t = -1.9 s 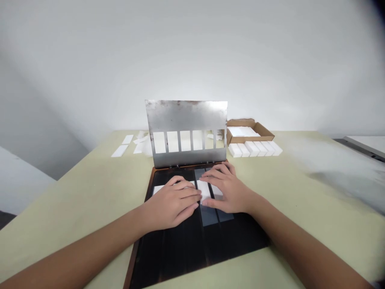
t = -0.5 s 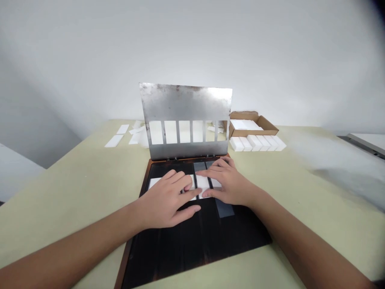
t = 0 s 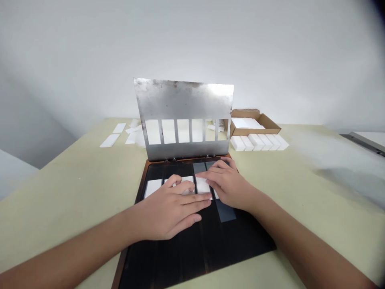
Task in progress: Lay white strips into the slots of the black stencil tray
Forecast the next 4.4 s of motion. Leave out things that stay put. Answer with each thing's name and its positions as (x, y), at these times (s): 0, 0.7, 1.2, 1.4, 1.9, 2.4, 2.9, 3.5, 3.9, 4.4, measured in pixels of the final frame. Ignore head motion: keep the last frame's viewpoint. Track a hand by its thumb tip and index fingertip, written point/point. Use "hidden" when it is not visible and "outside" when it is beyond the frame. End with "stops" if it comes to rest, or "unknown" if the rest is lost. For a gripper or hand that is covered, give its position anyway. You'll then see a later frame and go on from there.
translucent film strip: (202, 180) (201, 180) (202, 180) (201, 180) (202, 184) (203, 187) (202, 189) hidden hidden hidden
left hand: (199, 217)/(213, 204) (199, 231)/(206, 215) (200, 216)/(212, 197) (201, 219)/(212, 198) (202, 223)/(209, 199) (201, 221)/(210, 199) (200, 222)/(210, 199) (213, 201)/(207, 204) (217, 207)/(224, 199) (217, 205)/(224, 199)
right hand: (210, 180)/(197, 178) (203, 192)/(196, 178) (207, 179)/(196, 179) (203, 174)/(197, 167) (203, 179)/(198, 172) (207, 183)/(205, 189) (208, 188)/(206, 193) (229, 175)/(221, 173) (226, 190)/(216, 173) (221, 206)/(213, 177)

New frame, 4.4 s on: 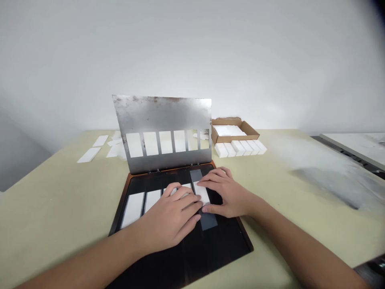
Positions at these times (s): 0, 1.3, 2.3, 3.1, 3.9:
translucent film strip: (203, 198) (199, 186) (201, 184) (202, 198) (203, 199)
left hand: (199, 215)/(206, 208) (200, 217)/(204, 200) (199, 215)/(206, 203) (204, 237)/(204, 223) (204, 239)/(206, 223)
right hand: (204, 216)/(196, 187) (204, 203)/(197, 181) (214, 184)/(199, 182) (205, 210)/(199, 183) (205, 208)/(199, 183)

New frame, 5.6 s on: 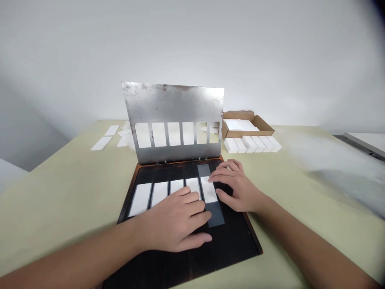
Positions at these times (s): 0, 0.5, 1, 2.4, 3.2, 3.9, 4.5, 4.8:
translucent film strip: (210, 194) (211, 193) (208, 180) (210, 192) (210, 194) (208, 185) (208, 181) (208, 181)
left hand: (211, 236)/(212, 219) (206, 238)/(216, 221) (202, 220)/(213, 201) (210, 231)/(213, 220) (209, 232)/(212, 220) (207, 220)/(211, 203) (206, 218)/(217, 206) (207, 218)/(217, 203)
right hand: (219, 191)/(208, 184) (215, 196)/(207, 184) (210, 200)/(203, 176) (213, 201)/(207, 185) (213, 203)/(208, 187) (215, 225)/(207, 185) (215, 191)/(206, 181) (215, 188)/(205, 179)

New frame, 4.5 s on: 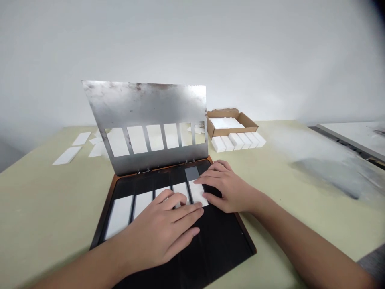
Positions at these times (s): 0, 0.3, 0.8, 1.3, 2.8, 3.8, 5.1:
translucent film strip: (197, 186) (196, 186) (196, 186) (196, 187) (196, 190) (199, 194) (199, 199)
left hand: (197, 227)/(208, 213) (198, 227)/(208, 208) (199, 229)/(209, 205) (196, 225)/(202, 195) (201, 237)/(204, 203) (199, 232)/(205, 198) (188, 227)/(196, 196)
right hand: (206, 196)/(195, 186) (205, 192)/(193, 184) (205, 190)/(192, 184) (201, 206)/(192, 185) (197, 186)/(193, 174) (202, 191)/(197, 191) (204, 194)/(193, 192)

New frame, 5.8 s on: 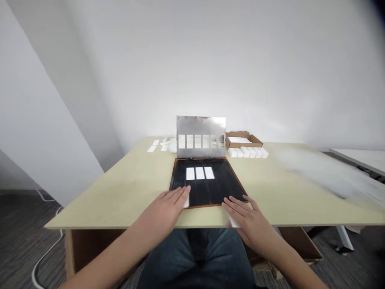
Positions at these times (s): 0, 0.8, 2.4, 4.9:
white rectangular strip: (190, 173) (192, 219) hidden hidden
white rectangular strip: (209, 173) (214, 200) hidden hidden
left hand: (177, 203)/(193, 188) (189, 230)/(197, 214) unknown
right hand: (230, 223)/(221, 205) (206, 220)/(206, 192) unknown

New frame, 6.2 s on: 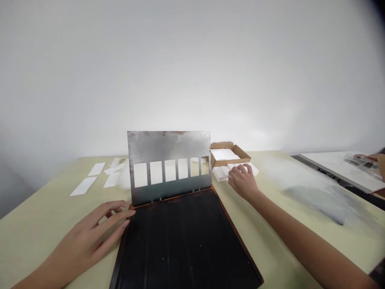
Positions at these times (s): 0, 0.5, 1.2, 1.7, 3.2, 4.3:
left hand: (121, 226)/(133, 212) (123, 230)/(134, 216) (124, 227)/(135, 215) (124, 227)/(135, 215) (121, 225)/(132, 213) (143, 172)/(143, 167)
right hand: (229, 177)/(232, 175) (232, 175)/(233, 171) (231, 174)/(233, 171) (228, 174)/(229, 170) (238, 175)/(237, 172) (235, 172)/(233, 170)

